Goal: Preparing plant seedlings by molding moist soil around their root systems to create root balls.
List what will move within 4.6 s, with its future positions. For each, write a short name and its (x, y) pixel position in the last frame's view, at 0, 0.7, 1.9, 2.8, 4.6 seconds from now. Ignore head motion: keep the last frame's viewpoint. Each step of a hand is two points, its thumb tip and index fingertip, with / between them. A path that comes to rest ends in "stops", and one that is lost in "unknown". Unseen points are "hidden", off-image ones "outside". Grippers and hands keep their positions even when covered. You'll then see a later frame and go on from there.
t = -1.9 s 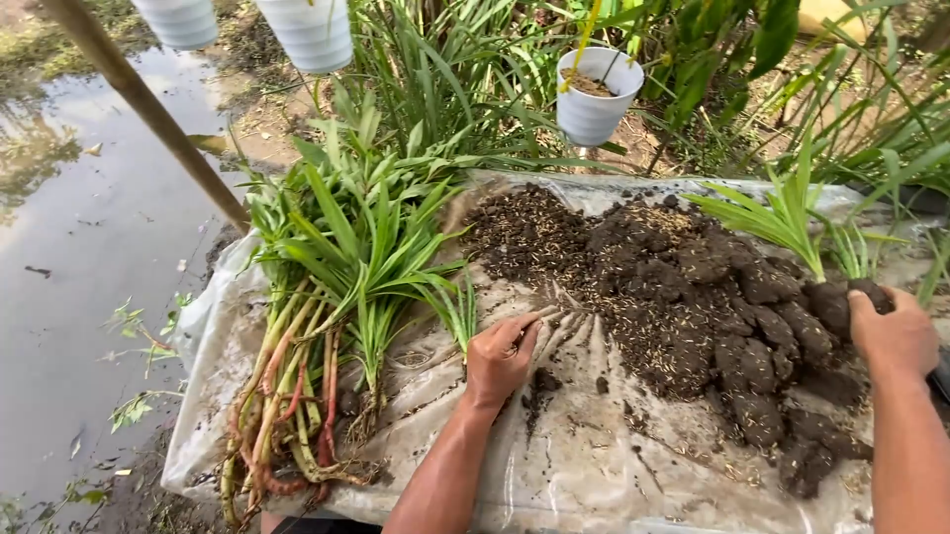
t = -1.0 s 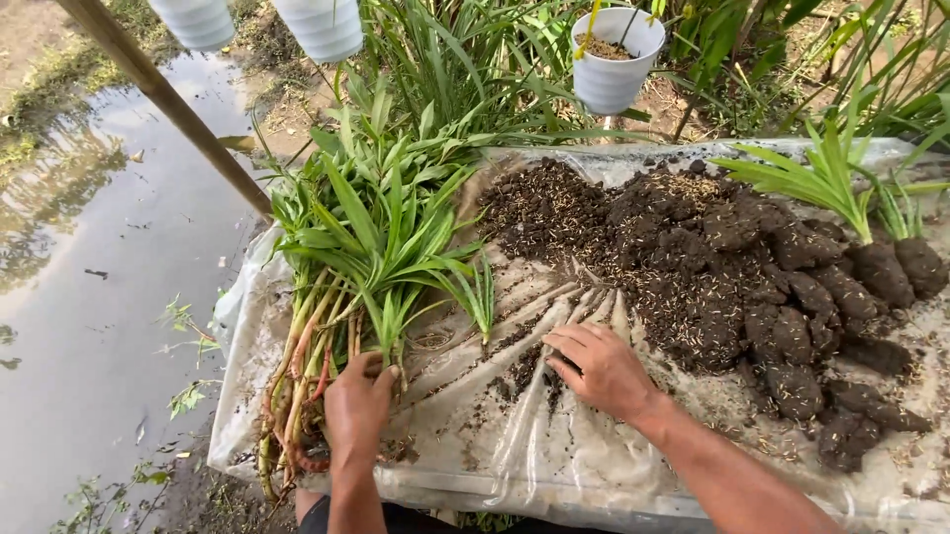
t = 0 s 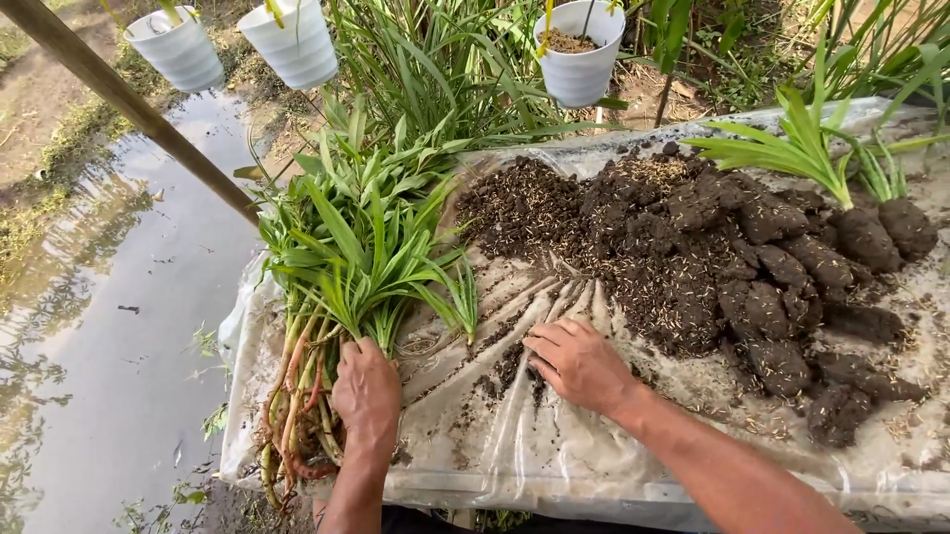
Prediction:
large long-leaved seedling: (364, 282) (300, 257) (438, 231) (449, 232) (452, 237)
left hand: (379, 367)/(366, 351) (258, 305)/(276, 319) (464, 272)/(471, 283) (473, 277)/(484, 292) (476, 284)/(484, 297)
right hand: (531, 363)/(525, 343) (531, 360)/(523, 339) (544, 334)/(548, 320) (700, 234)/(697, 191) unknown

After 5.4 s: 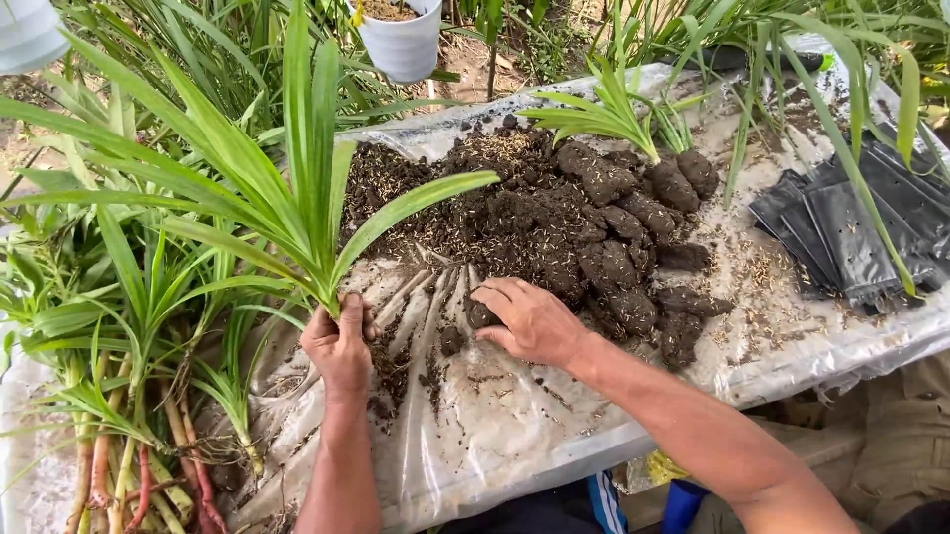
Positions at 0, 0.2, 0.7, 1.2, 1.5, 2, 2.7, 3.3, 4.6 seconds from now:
large long-leaved seedling: (312, 255) (316, 255) (318, 255) (323, 255) (325, 256) (327, 258) (334, 257) (337, 255) (333, 262)
clump of moist soil: (482, 311) (474, 306) (473, 292) (470, 312) (464, 320) (472, 299) (470, 298) (481, 276) hidden
left hand: (352, 296)/(366, 304) (354, 295)/(367, 306) (356, 294)/(368, 305) (361, 293)/(373, 306) (361, 294)/(373, 306) (360, 294)/(375, 307) (367, 295)/(380, 309) (370, 295)/(384, 309) (370, 298)/(390, 307)
right hand: (474, 335)/(476, 296) (466, 326)/(481, 294) (451, 300)/(486, 292) (488, 333)/(486, 302) (475, 337)/(464, 297) (480, 319)/(470, 283) (473, 287)/(469, 280) (465, 265)/(456, 259) (429, 287)/(440, 339)

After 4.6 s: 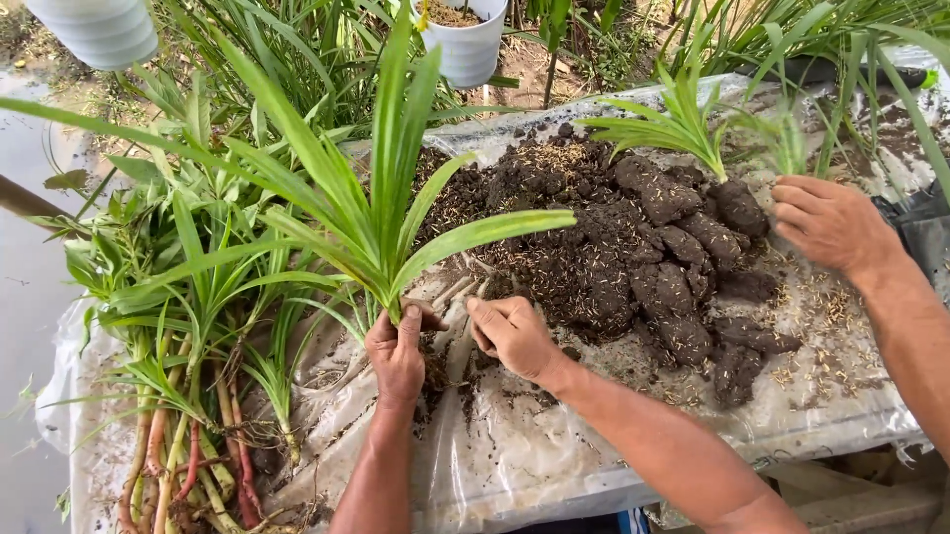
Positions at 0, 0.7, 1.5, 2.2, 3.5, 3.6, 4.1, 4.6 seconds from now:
large long-leaved seedling: (380, 264) (362, 268) (338, 267) (372, 261) (406, 251) (384, 250) (394, 254) (318, 267)
clump of moist soil: hidden (443, 339) (435, 330) (433, 331) (445, 321) (438, 327) (440, 330) (400, 346)
left hand: (413, 303)/(432, 313) (432, 311)/(441, 303) (384, 312)/(424, 330) (400, 316)/(435, 280) (424, 308)/(439, 290) (412, 307)/(426, 289) (427, 311)/(428, 292) (380, 303)/(380, 305)
right hand: (472, 297)/(479, 350) (442, 352)/(434, 309) (440, 359)/(437, 323) (431, 364)/(433, 316) (438, 347)/(439, 296) (438, 356)/(441, 299) (440, 344)/(431, 314) (488, 319)/(500, 270)

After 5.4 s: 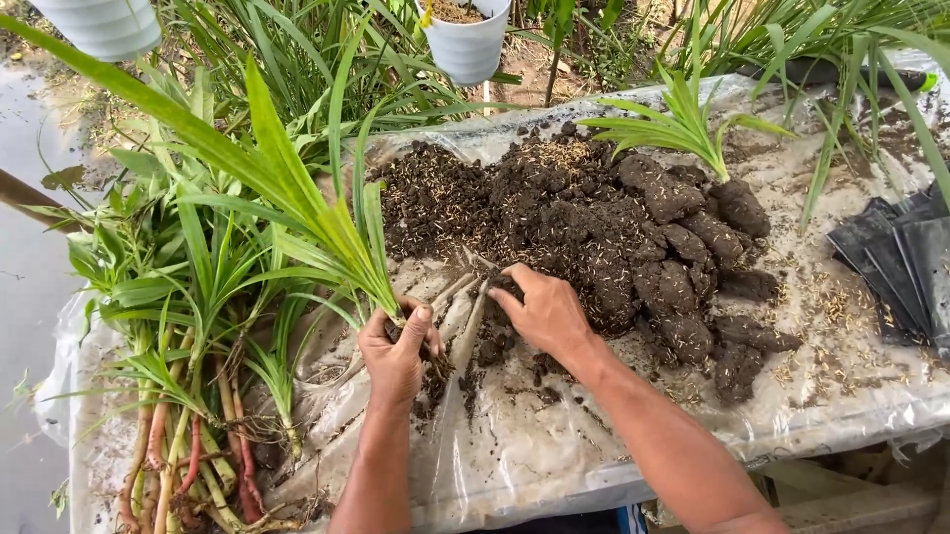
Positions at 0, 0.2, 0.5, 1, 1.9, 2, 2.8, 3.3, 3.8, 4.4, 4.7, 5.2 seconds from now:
large long-leaved seedling: (356, 267) (355, 267) (348, 268) (353, 271) (379, 266) (394, 268) (406, 265) (419, 264) (416, 268) (353, 270) (366, 275) (368, 281)
clump of moist soil: (423, 341) (427, 344) (437, 329) (434, 343) (423, 337) (427, 338) (433, 344) (444, 345) (439, 351) (412, 355) (417, 358) (426, 358)
left hand: (424, 308)/(420, 309) (419, 303)/(419, 305) (417, 300)/(421, 301) (415, 303)/(416, 302) (451, 322)/(434, 301) (450, 317)/(444, 303) (417, 324)/(439, 292) (428, 325)/(450, 295) (421, 321)/(436, 294) (400, 323)/(400, 296) (410, 328)/(418, 295) (407, 333)/(416, 298)
right hand: (490, 297)/(502, 289) (504, 287)/(490, 282) (462, 346)/(455, 322) (447, 349)/(454, 321) (440, 355)/(429, 320) (443, 351)/(426, 322) (433, 359)/(431, 328) (429, 369)/(446, 337) (440, 345)/(440, 317) (501, 291)/(491, 266) (472, 345)/(447, 332) (445, 337)/(436, 327)

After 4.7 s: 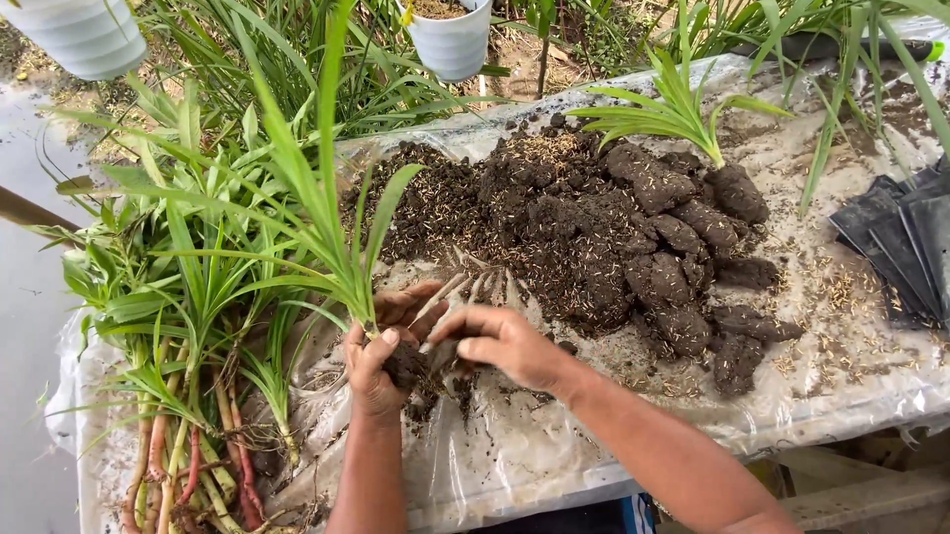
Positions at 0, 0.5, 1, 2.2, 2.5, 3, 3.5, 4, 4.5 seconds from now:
large long-leaved seedling: (350, 282) (354, 287) (353, 287) (357, 289) (373, 284) (378, 284) (365, 276) (365, 279) (364, 263)
clump of moist soil: (405, 363) (416, 362) (413, 363) (417, 369) (426, 374) (422, 375) (421, 351) (419, 352) (413, 342)
left hand: (396, 334)/(404, 299) (396, 338)/(404, 302) (392, 341)/(404, 302) (401, 341)/(408, 302) (416, 343)/(420, 301) (419, 341)/(419, 298) (398, 321)/(403, 302) (379, 331)/(420, 319) (372, 312)/(418, 310)
right hand: (462, 348)/(437, 335) (435, 340)/(426, 330) (437, 359)/(425, 334) (446, 369)/(431, 342) (440, 377)/(430, 346) (425, 392)/(430, 364) (419, 369)/(419, 341) (428, 378)/(423, 334) (430, 376)/(421, 343)

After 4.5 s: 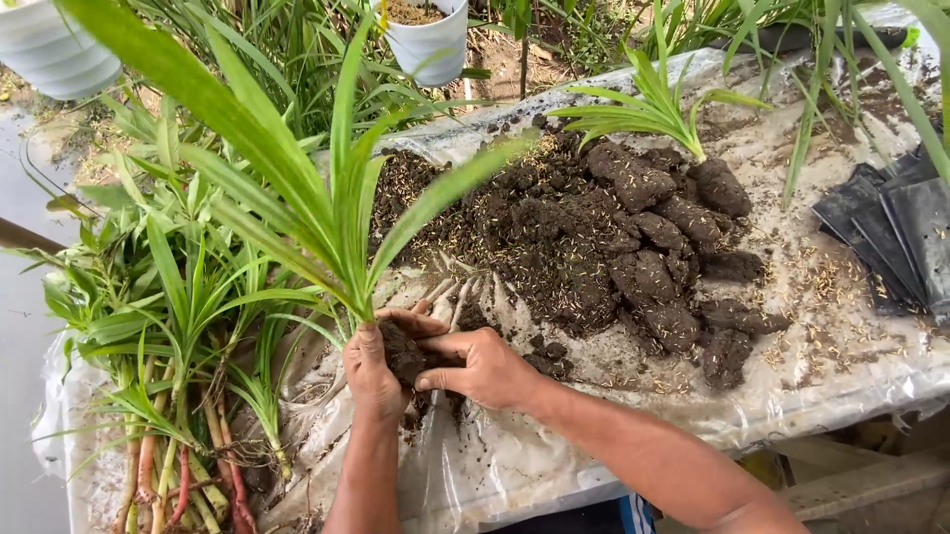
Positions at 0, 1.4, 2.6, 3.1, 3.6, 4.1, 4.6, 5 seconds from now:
large long-leaved seedling: (349, 274) (408, 276) (341, 260) (374, 257) (383, 262) (397, 269) (392, 281) (395, 288)
clump of moist soil: (402, 352) (417, 349) (380, 337) (395, 342) (405, 353) (419, 354) (420, 370) (417, 373)
left hand: (359, 324)/(407, 319) (386, 332)/(382, 291) (342, 324)/(364, 303) (356, 329)/(387, 304) (372, 337)/(395, 306) (387, 342)/(410, 312) (386, 347)/(414, 328) (386, 355)/(419, 333)
right hand: (420, 385)/(411, 352) (424, 354)/(410, 320) (562, 370)/(558, 353) (418, 341)/(412, 318) (400, 336)/(401, 315) (399, 351)/(417, 293) (403, 356)/(400, 315) (403, 350)/(394, 323)

